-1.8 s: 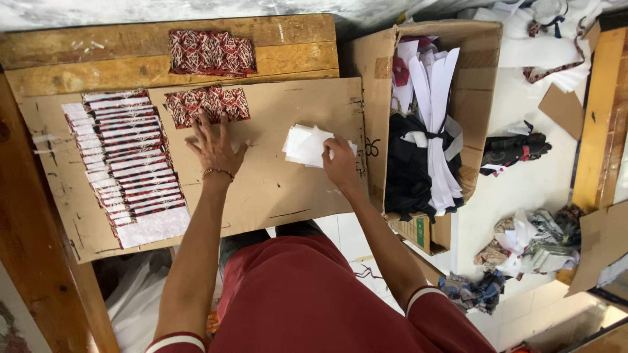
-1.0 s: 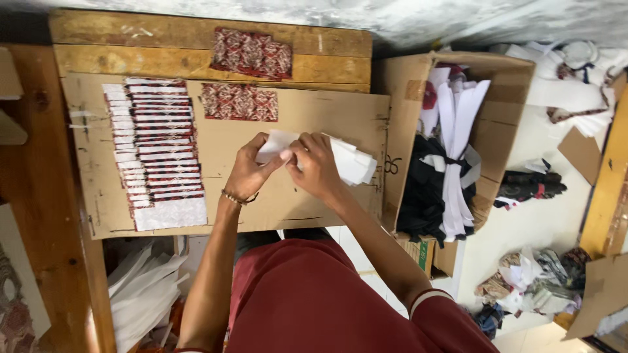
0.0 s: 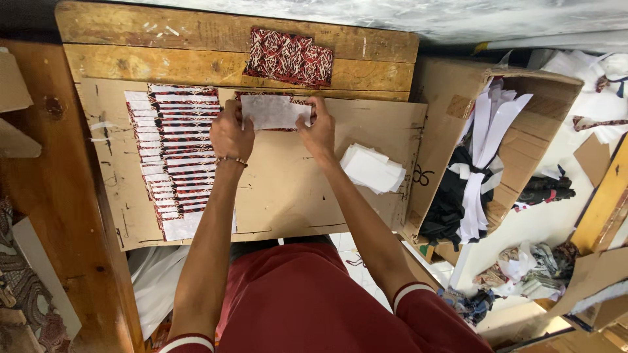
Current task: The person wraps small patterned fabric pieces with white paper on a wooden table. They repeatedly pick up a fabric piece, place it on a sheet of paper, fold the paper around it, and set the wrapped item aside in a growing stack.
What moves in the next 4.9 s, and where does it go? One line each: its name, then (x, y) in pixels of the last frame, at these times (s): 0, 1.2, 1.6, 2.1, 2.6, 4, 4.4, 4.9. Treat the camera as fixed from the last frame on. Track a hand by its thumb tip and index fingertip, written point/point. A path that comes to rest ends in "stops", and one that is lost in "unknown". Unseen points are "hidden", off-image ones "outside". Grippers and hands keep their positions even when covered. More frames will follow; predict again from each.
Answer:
red patterned fabric piece: (289, 57) (289, 57) (288, 58) (287, 75) (285, 177) (281, 115) stops
white paper sheet: hidden hidden hidden hidden hidden (374, 174) (381, 174) (382, 200)
left hand: (249, 120)/(241, 110) (278, 152)/(267, 122) (278, 156)/(269, 123) (278, 109)/(256, 92) (300, 185)/(302, 173) (290, 166)/(278, 149) (338, 199)/(331, 183) (379, 203)/(377, 196)
right hand: (299, 116)/(307, 102) (294, 67)/(289, 54) (290, 64)/(281, 48) (310, 96)/(310, 94) (299, 187)/(293, 159) (372, 184)/(377, 176) (382, 184)/(385, 183) (394, 208)/(404, 187)

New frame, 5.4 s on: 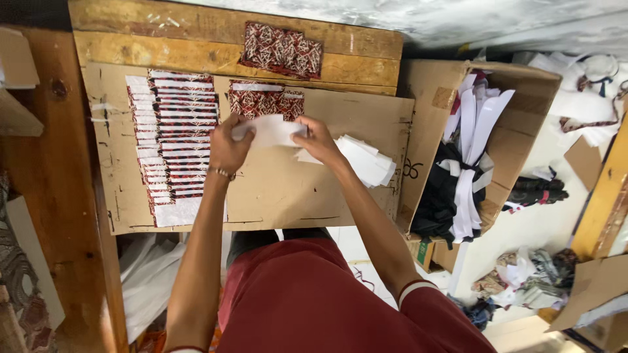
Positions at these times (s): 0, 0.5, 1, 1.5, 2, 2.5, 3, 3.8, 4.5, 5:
white paper sheet: (269, 130) (269, 110) stops
white paper sheet: (312, 156) (312, 156) (312, 156) (302, 149) (310, 168) (368, 175) (369, 161) stops
red patterned fabric piece: (282, 51) (282, 51) (282, 51) (282, 51) (282, 51) (282, 51) (282, 51) (282, 51) (284, 50) (295, 104)
left hand: (252, 131)/(247, 124) (243, 109)/(235, 95) (244, 108)/(233, 93) (243, 107)/(231, 94) (248, 110)/(227, 100) (256, 123)/(236, 108) (273, 161)/(262, 149) (264, 158)/(257, 144) (242, 135)/(232, 123) (298, 103)/(296, 97)
right hand: (292, 137)/(292, 133) (293, 117)/(299, 106) (296, 132)/(302, 108) (307, 149)/(312, 132) (312, 165)/(314, 163) (376, 171)/(383, 168) (377, 169)/(380, 167) (289, 75)/(293, 63) (286, 46)/(286, 43) (307, 122)/(312, 103)

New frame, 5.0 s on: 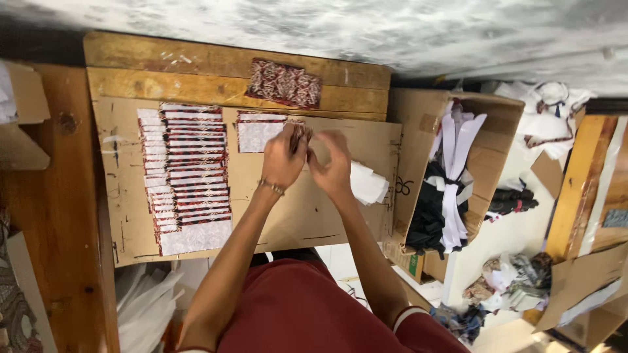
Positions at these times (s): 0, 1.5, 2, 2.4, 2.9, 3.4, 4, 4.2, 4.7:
white paper sheet: (366, 182) (366, 182) (371, 189) (381, 205) (276, 167) (265, 143) (262, 139) stops
red patterned fabric piece: (299, 135) (265, 136) (265, 136) (265, 136) (265, 136) (265, 136) (265, 136) (265, 136) hidden
red patterned fabric piece: (284, 83) (284, 83) (284, 83) (284, 83) (284, 83) (284, 83) (284, 83) (270, 73) (276, 79)
left hand: (306, 136)/(304, 131) (263, 172)/(250, 157) (331, 209)/(322, 194) (379, 206)/(370, 201) (261, 170)/(257, 168) (242, 150)/(231, 139) (249, 159)/(233, 148) (248, 165)/(234, 154) (255, 137)/(240, 129)
right hand: (312, 152)/(318, 135) (350, 192)/(356, 183) (367, 194)/(368, 191) (382, 215)/(388, 205) (294, 171)/(295, 164) (291, 147)/(296, 134) (273, 89)/(274, 71) (266, 78)/(265, 58) (290, 79)/(287, 76)

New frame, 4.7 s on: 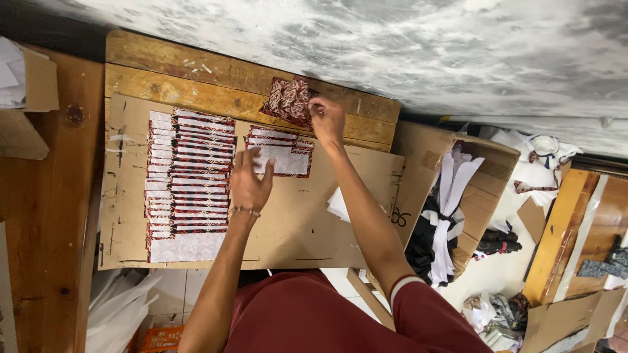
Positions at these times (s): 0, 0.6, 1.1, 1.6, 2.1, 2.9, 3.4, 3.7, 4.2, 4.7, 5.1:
red patterned fabric piece: (293, 100) (302, 200) (271, 179) (272, 168) (271, 164) (271, 164) (271, 164) (271, 164) (271, 164) hidden hidden
white paper sheet: (341, 204) (341, 204) (341, 204) (341, 204) (341, 204) (363, 233) (277, 191) (275, 172) (275, 173) (281, 170) (281, 170)
left hand: (272, 159)/(258, 149) (319, 218)/(322, 194) (256, 180)/(248, 168) (252, 170)/(244, 154) (269, 189)/(262, 175) (378, 240)/(374, 233) (263, 193)/(265, 184) (256, 172)/(252, 156) (254, 168)/(248, 153) (248, 184)/(237, 169) (244, 192)/(237, 183)
right hand: (310, 105)/(307, 102) (311, 216)/(316, 184) (303, 185)/(305, 177) (316, 188)/(325, 175) (354, 219)/(357, 213) (380, 248)/(387, 239) (299, 197)/(298, 188) (295, 184)/(300, 170) (299, 177)/(306, 165) (303, 137)/(308, 123) (292, 109)/(292, 97)

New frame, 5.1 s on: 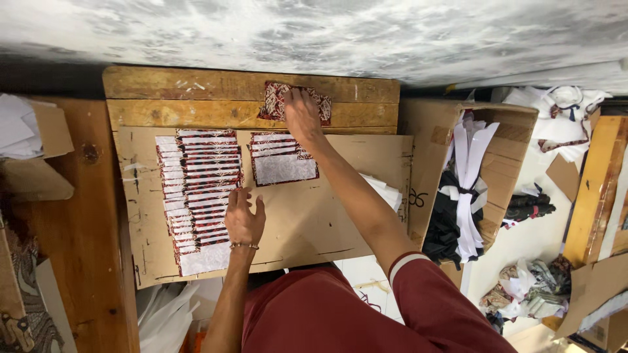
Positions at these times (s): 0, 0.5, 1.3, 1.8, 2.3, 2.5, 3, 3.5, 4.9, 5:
red patterned fabric piece: (295, 103) (304, 111) (292, 199) (286, 178) (296, 182) (296, 182) (296, 182) (296, 182) hidden hidden
white paper sheet: (383, 192) (383, 192) (383, 192) (383, 192) (383, 192) (384, 202) (390, 206) (377, 226) (289, 176) (289, 176)
left hand: (258, 196)/(249, 189) (283, 160)/(268, 152) (277, 196)/(275, 190) (265, 180)/(257, 169) (273, 192)/(260, 179) (301, 209)/(290, 196) (379, 224)/(369, 209) (375, 231)/(374, 225) (267, 188)/(252, 176) (263, 188)/(251, 176)
right hand: (292, 107)/(290, 95) (316, 117)/(312, 113) (313, 203)/(311, 190) (315, 173)/(318, 158) (370, 207)/(378, 197) (377, 205)/(380, 201) (397, 212)/(398, 208) (380, 228)/(382, 210) (329, 160)/(337, 147) (317, 140)/(322, 126)

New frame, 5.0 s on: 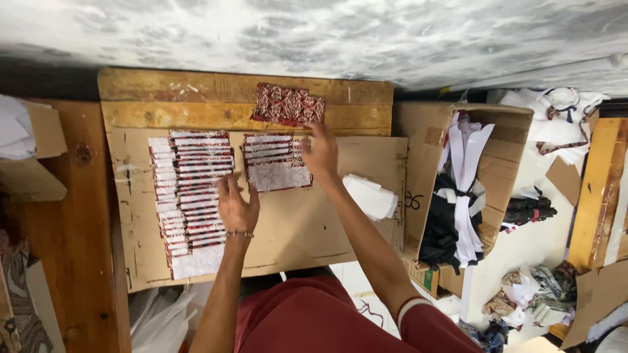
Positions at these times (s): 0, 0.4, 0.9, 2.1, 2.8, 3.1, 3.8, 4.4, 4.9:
red patterned fabric piece: (289, 106) (284, 101) (294, 110) (277, 191) stops
left hand: (252, 186)/(239, 173) (236, 190)/(224, 179) (255, 171)/(240, 161) (259, 189)/(250, 181) (261, 188)/(247, 177) (289, 211)/(279, 198) (338, 234)/(332, 221) (393, 229)/(382, 213) (374, 211)/(369, 214)
right hand: (306, 138)/(310, 124) (275, 105)/(275, 86) (302, 115)/(300, 111) (304, 190)/(307, 185) (350, 201)/(354, 191) (368, 214)/(372, 205) (368, 210)/(369, 206) (388, 220)/(389, 217) (389, 219)/(390, 217)

